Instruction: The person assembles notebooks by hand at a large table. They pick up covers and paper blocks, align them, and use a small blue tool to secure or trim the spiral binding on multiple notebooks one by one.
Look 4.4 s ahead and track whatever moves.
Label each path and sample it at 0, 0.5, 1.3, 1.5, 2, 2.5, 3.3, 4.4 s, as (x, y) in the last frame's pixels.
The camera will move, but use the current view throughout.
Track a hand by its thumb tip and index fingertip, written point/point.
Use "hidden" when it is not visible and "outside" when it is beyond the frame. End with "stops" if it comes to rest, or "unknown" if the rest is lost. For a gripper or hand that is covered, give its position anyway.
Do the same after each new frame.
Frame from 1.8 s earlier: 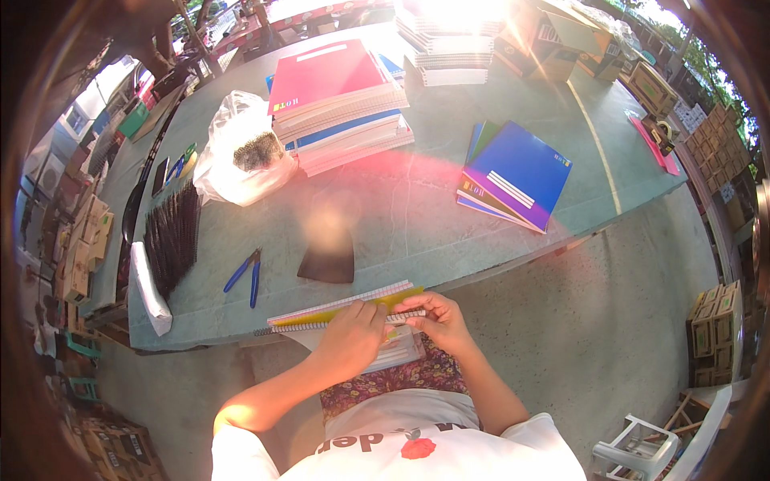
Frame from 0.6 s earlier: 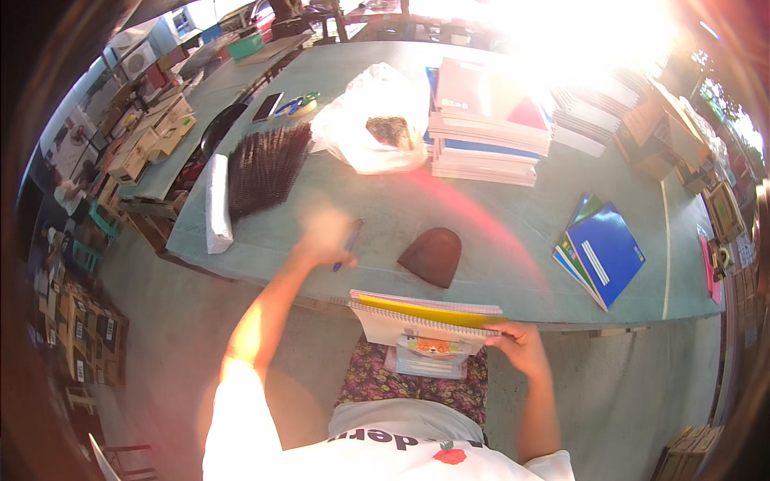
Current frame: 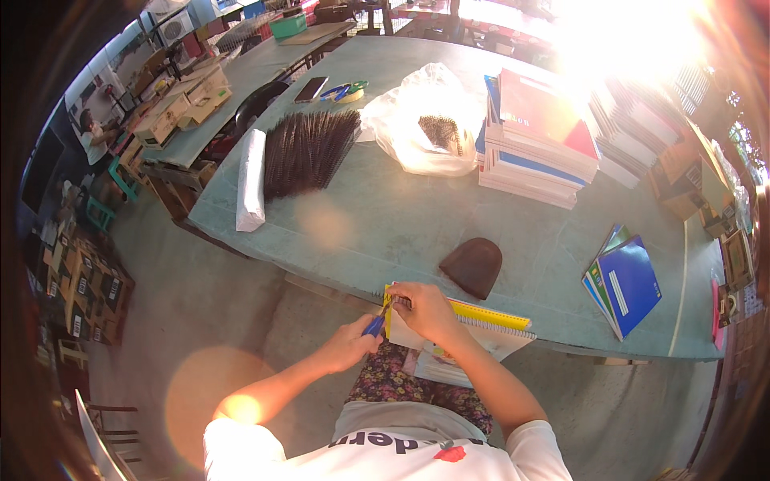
blue-handled cutting pliers: (378, 321) (379, 320) (385, 337) (383, 339) (362, 298) (409, 140) (370, 234) (370, 234)
pale white spiral notebook: (457, 339) (464, 337) (466, 339) (464, 340) (483, 338) (575, 316) (651, 287) (635, 284)
yellow notebook: (469, 314) (469, 314) (469, 314) (469, 314) (469, 314) (469, 314) (469, 314) (449, 330)
left hand: (373, 343)/(380, 329) (383, 336)/(385, 330) (388, 340)/(404, 343) (380, 330)/(402, 340) (378, 317)/(375, 314) (416, 150)/(414, 146) (323, 196)/(305, 177) (275, 145)/(268, 148)
right hand: (397, 304)/(388, 291) (405, 309)/(386, 300) (400, 314)/(398, 298) (398, 311)/(399, 299) (384, 329)/(383, 325) (560, 316)/(560, 314) (628, 306)/(631, 300) (506, 308)/(503, 307)

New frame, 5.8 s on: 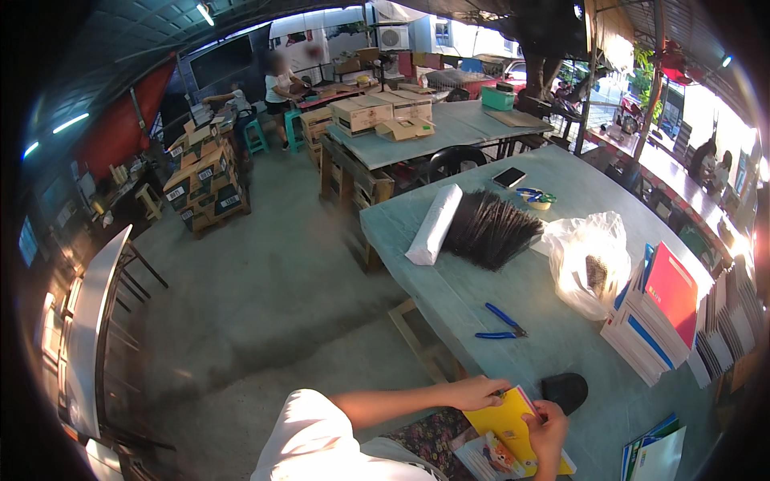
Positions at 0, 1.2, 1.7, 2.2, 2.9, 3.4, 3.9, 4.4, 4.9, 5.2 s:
yellow notebook: (513, 427) (491, 430) (520, 422) (539, 427) (542, 422) (536, 426) (535, 421) (539, 422) (537, 420) (544, 423)
black spiral binding coil: (493, 393) hidden hidden (458, 381) (438, 390) (428, 394) (444, 390) (447, 384) (434, 379) (448, 374)
left hand: (499, 402)/(509, 389) (491, 412)/(491, 403) (494, 385)/(492, 382) (475, 389)/(483, 383) (461, 389)/(469, 383) (475, 397)/(475, 379) (478, 392)/(482, 383) (481, 396)/(482, 389) (486, 383)/(483, 380) (481, 390)/(474, 391)
right hand: (524, 418)/(534, 406) (493, 431)/(499, 406) (499, 433)/(500, 413) (493, 430)/(507, 400) (494, 426)/(500, 409) (482, 405)/(497, 399) (499, 394)/(497, 387) (492, 398)/(493, 391) stops

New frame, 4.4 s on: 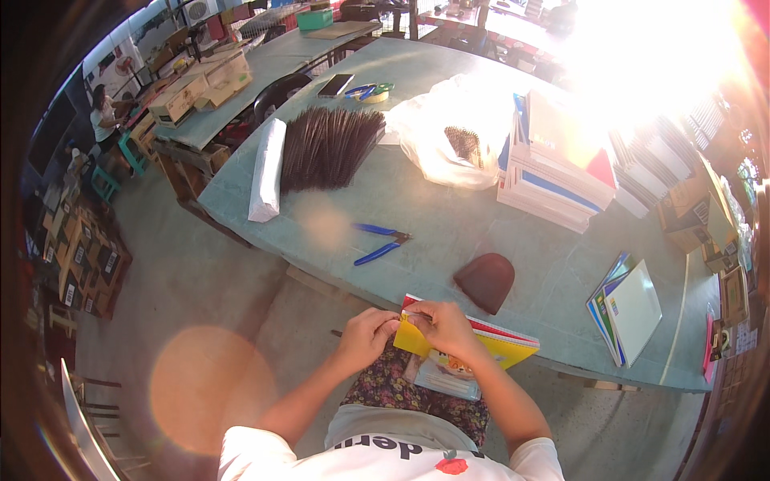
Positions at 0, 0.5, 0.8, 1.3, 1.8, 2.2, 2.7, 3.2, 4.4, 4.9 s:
black spiral binding coil: (355, 329) (338, 332) (352, 317) (347, 323) (356, 324) (353, 321) (354, 321) (355, 316) (352, 305) (355, 305)
left hand: (395, 324)/(394, 315) (393, 309)/(389, 305) (394, 316)/(389, 319) (386, 326)/(384, 332) (395, 325)/(394, 328) (393, 317)/(389, 322) (394, 322)/(389, 326) (388, 323)/(381, 325) (379, 316)/(375, 314) (382, 315)/(379, 307)

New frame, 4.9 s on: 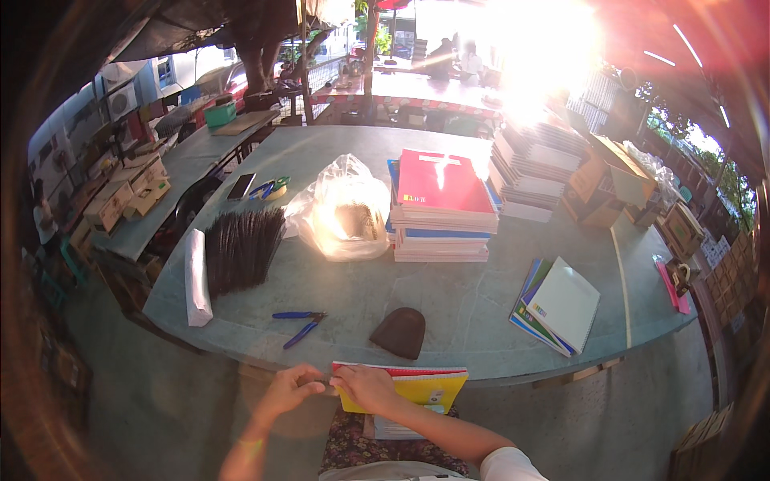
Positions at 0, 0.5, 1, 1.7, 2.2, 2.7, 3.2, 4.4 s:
dark brown rounded pad: (399, 333) (399, 333) (401, 333) (335, 387) (345, 390) (359, 389) (373, 389) (400, 373)
black spiral binding coil: (294, 382) (295, 381) (301, 382) (303, 368) (312, 368) (325, 369) (334, 368) (370, 372)
left hand: (319, 386)/(316, 380) (316, 395)/(312, 388) (400, 326)/(395, 307) (325, 385)/(328, 373) (341, 396)/(344, 382) (350, 388)/(353, 376) (363, 385)/(370, 372) (382, 366)/(388, 352)
right hand: (333, 384)/(337, 372) (334, 385)/(337, 374) (337, 390)/(328, 376) (389, 383)/(392, 379) (390, 385)/(393, 379) (390, 386)/(391, 382) (442, 393)/(437, 385) (435, 392)/(431, 383)

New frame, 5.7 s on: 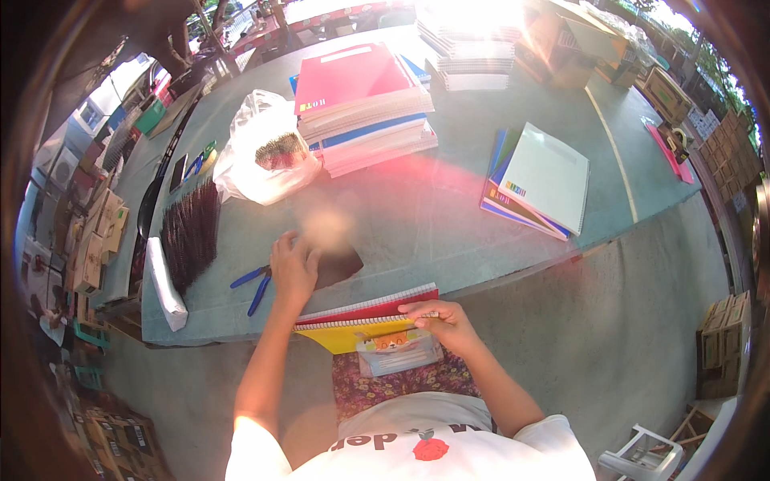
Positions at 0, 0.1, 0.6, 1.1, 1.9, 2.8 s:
blue-handled cutting pliers: (256, 284) (256, 284) (256, 284) (256, 284) (259, 293) (294, 343)
black spiral binding coil: (345, 322) (353, 319) (355, 318) (355, 319) (343, 321) (358, 309)
left hand: (316, 248)/(312, 234) (361, 289)/(365, 277) (413, 322)/(414, 310) (428, 324)/(435, 314) (263, 299)/(261, 267) (308, 355)/(313, 348)
right hand: (414, 318)/(406, 316) (419, 316)/(412, 312) (422, 320)/(417, 316) (428, 320)/(424, 313) (371, 331)/(367, 315) (310, 323)/(292, 324)

